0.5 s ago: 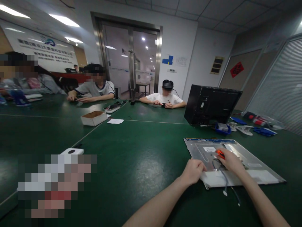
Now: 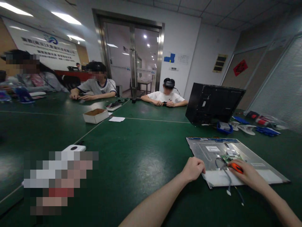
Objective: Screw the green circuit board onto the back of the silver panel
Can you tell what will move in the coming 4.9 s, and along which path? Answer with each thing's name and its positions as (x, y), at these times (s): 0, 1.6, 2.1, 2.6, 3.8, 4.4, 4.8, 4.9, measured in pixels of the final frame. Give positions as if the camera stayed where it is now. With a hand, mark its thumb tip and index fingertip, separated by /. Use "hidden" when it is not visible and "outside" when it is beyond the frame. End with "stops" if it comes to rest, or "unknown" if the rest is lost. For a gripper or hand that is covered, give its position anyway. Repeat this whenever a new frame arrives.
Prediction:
silver display panel: (235, 161) (235, 161) (249, 158) (256, 157) (161, 182) (161, 182) (157, 184) (157, 183)
orange and black screwdriver: (237, 168) (204, 166) (233, 161) (246, 161) (170, 165) (185, 159) (184, 163) (184, 163)
left hand: (202, 166)/(204, 174) (199, 161)/(203, 162) (197, 197)/(198, 194) (192, 216)/(194, 210) (154, 160)/(152, 151) (151, 157)/(151, 150) (149, 154)/(151, 150) (148, 152)/(150, 151)
right hand: (229, 167)/(227, 167) (202, 166)/(202, 165) (227, 162)/(233, 168) (237, 156)/(245, 167) (165, 167)/(161, 162) (180, 158)/(178, 152) (179, 162)/(178, 155) (179, 162)/(178, 155)

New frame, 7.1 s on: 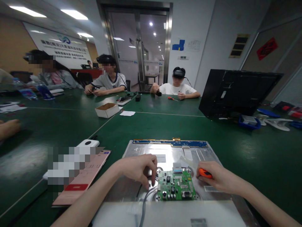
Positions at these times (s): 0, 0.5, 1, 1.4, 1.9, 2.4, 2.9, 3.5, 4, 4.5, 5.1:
green circuit board: (176, 185) (176, 185) (176, 185) (176, 185) (166, 187) (164, 189) (172, 162) (172, 162) (169, 170) (165, 187) (165, 188)
orange and black screwdriver: (204, 173) (205, 173) (190, 155) (161, 155) (173, 186) (169, 189) (174, 156) (174, 157) (174, 173) (172, 187) (171, 181)
left hand: (153, 194)/(153, 186) (154, 161)/(154, 162) (154, 159)/(154, 160) (154, 158)/(155, 159) (155, 159)/(156, 160) (155, 158)/(156, 160) (153, 158)/(154, 160) (153, 159)/(155, 160) (155, 158)/(156, 159) stops
right hand: (200, 178)/(199, 181) (200, 176)/(200, 180) (185, 159)/(187, 162) (159, 160)/(159, 157) (172, 194)/(170, 184) (169, 192)/(164, 182) (173, 158)/(172, 157) (173, 158)/(173, 158) (175, 174)/(174, 171) (172, 205)/(170, 183) (171, 201)/(170, 179)

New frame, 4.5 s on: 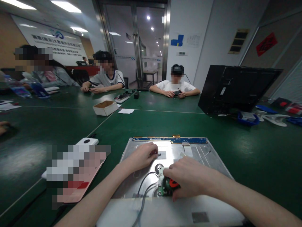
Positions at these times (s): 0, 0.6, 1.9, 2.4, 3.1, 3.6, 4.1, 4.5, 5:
green circuit board: (166, 183) (166, 184) (176, 181) stops
orange and black screwdriver: (172, 183) (172, 178) (188, 158) (188, 156) (190, 147) (186, 139) (180, 147) stops
small black screw: (159, 155) (159, 155) (159, 155) (159, 155) (159, 155) (159, 155) (162, 166) (163, 169) (162, 169)
left hand: (156, 155)/(156, 157) (156, 156)/(156, 156) (156, 155)/(156, 156) (156, 155)/(156, 156) (156, 155)/(156, 156) (157, 155)/(155, 156) (160, 163)/(158, 163) (163, 172)/(162, 170) (160, 172)/(163, 171)
right hand: (173, 200)/(171, 179) (172, 196)/(171, 175) (188, 173)/(190, 161) (186, 173)/(189, 160) (186, 162)/(187, 152) (182, 124)/(176, 138) (177, 132)/(172, 145) stops

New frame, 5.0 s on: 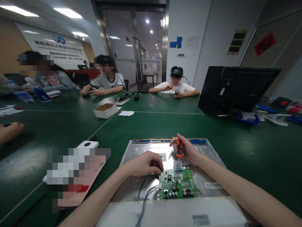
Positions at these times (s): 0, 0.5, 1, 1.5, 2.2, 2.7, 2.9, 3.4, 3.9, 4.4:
orange and black screwdriver: (179, 148) (179, 146) (180, 134) (170, 129) (162, 147) stops
right hand: (177, 134)/(172, 146) (177, 132)/(172, 144) (176, 132)/(179, 134) (161, 138)/(168, 121) (160, 157)/(154, 144) stops

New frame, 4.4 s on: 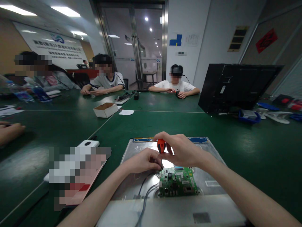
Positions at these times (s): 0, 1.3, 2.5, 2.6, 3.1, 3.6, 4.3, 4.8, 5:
right hand: (161, 156)/(154, 142) (163, 156)/(154, 144) (160, 156)/(155, 147) (161, 157)/(155, 146) (161, 154)/(158, 147) (165, 154)/(157, 146) (165, 154)/(158, 147) (164, 155)/(160, 148) (167, 154)/(160, 147)

